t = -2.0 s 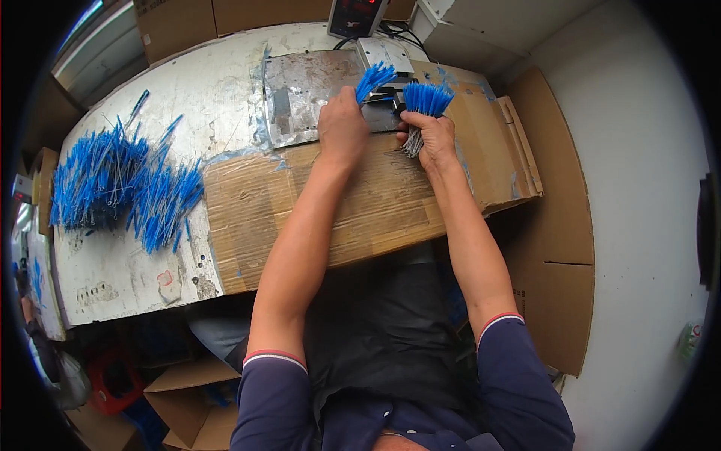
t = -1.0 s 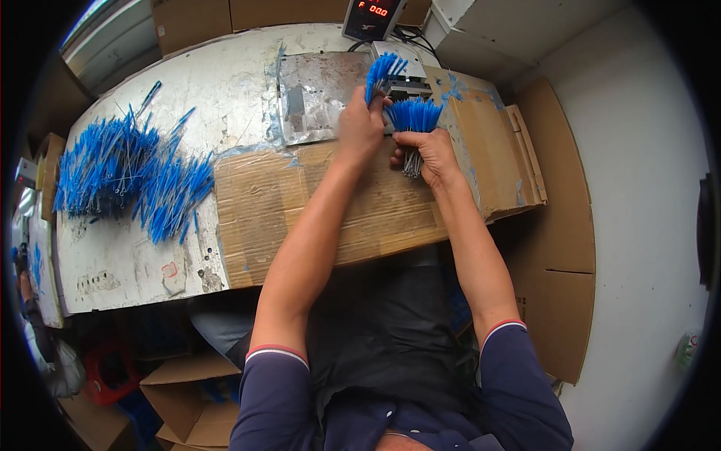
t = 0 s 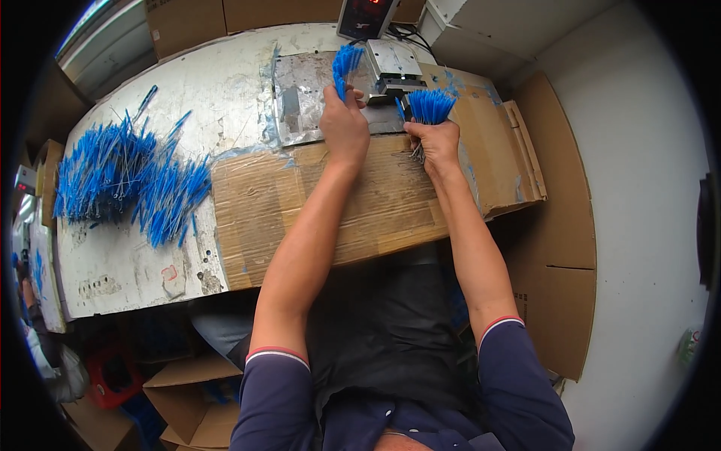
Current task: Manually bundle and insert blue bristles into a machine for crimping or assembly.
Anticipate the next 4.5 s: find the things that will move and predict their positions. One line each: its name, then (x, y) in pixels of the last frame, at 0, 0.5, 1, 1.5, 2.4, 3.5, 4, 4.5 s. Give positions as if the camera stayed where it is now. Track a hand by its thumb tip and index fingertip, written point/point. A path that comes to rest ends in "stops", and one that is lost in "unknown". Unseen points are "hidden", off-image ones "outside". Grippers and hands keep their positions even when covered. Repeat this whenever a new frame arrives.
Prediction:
small bunch of blue wire brushes: (342, 71) (359, 75) (386, 90) (390, 97) (377, 86) (373, 77) (349, 70) (357, 75)
left hand: (350, 90)/(350, 90) (354, 94)/(351, 94) (371, 109)/(371, 101) (371, 112)/(375, 107) (364, 102)/(361, 97) (370, 98)/(368, 96) (367, 92)/(363, 88) (370, 97)/(368, 97)

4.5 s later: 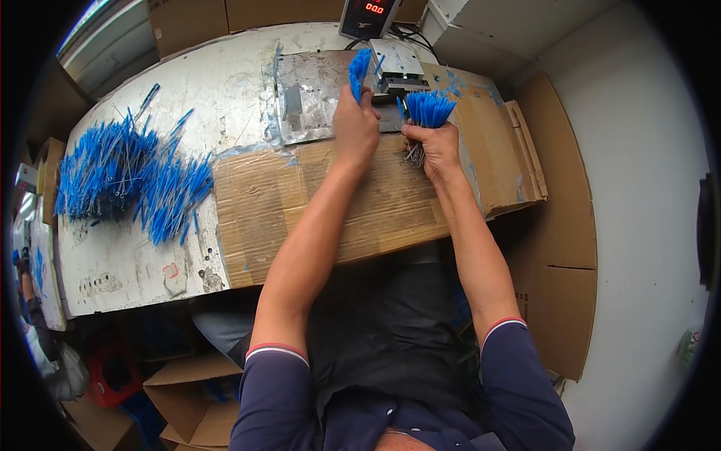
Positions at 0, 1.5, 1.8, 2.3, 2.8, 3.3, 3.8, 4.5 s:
small bunch of blue wire brushes: (358, 74) (392, 94) (382, 88) (371, 79) (378, 84) (386, 89) (379, 85) (371, 80)
left hand: (371, 96)/(369, 96) (374, 113)/(377, 104) (366, 110)/(368, 102) (361, 98)/(359, 94) (363, 101)/(364, 95) (368, 111)/(370, 101) (365, 108)/(366, 101) (361, 97)/(359, 93)
right hand: (402, 127)/(409, 122) (415, 123)/(415, 122) (411, 121)/(414, 124) (405, 115)/(406, 117) (408, 110)/(410, 111) (410, 119)/(413, 119) stops

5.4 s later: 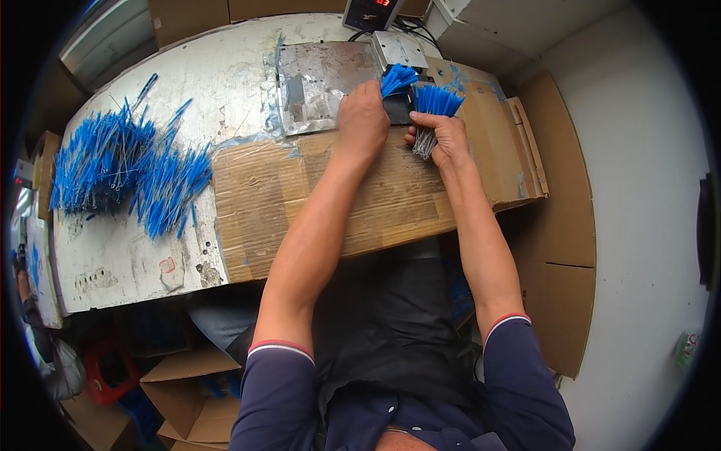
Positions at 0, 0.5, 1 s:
small bunch of blue wire brushes: (392, 82) (376, 71) (379, 69)
left hand: (376, 99)/(378, 92) (365, 96)/(367, 87) (364, 93)/(365, 83)

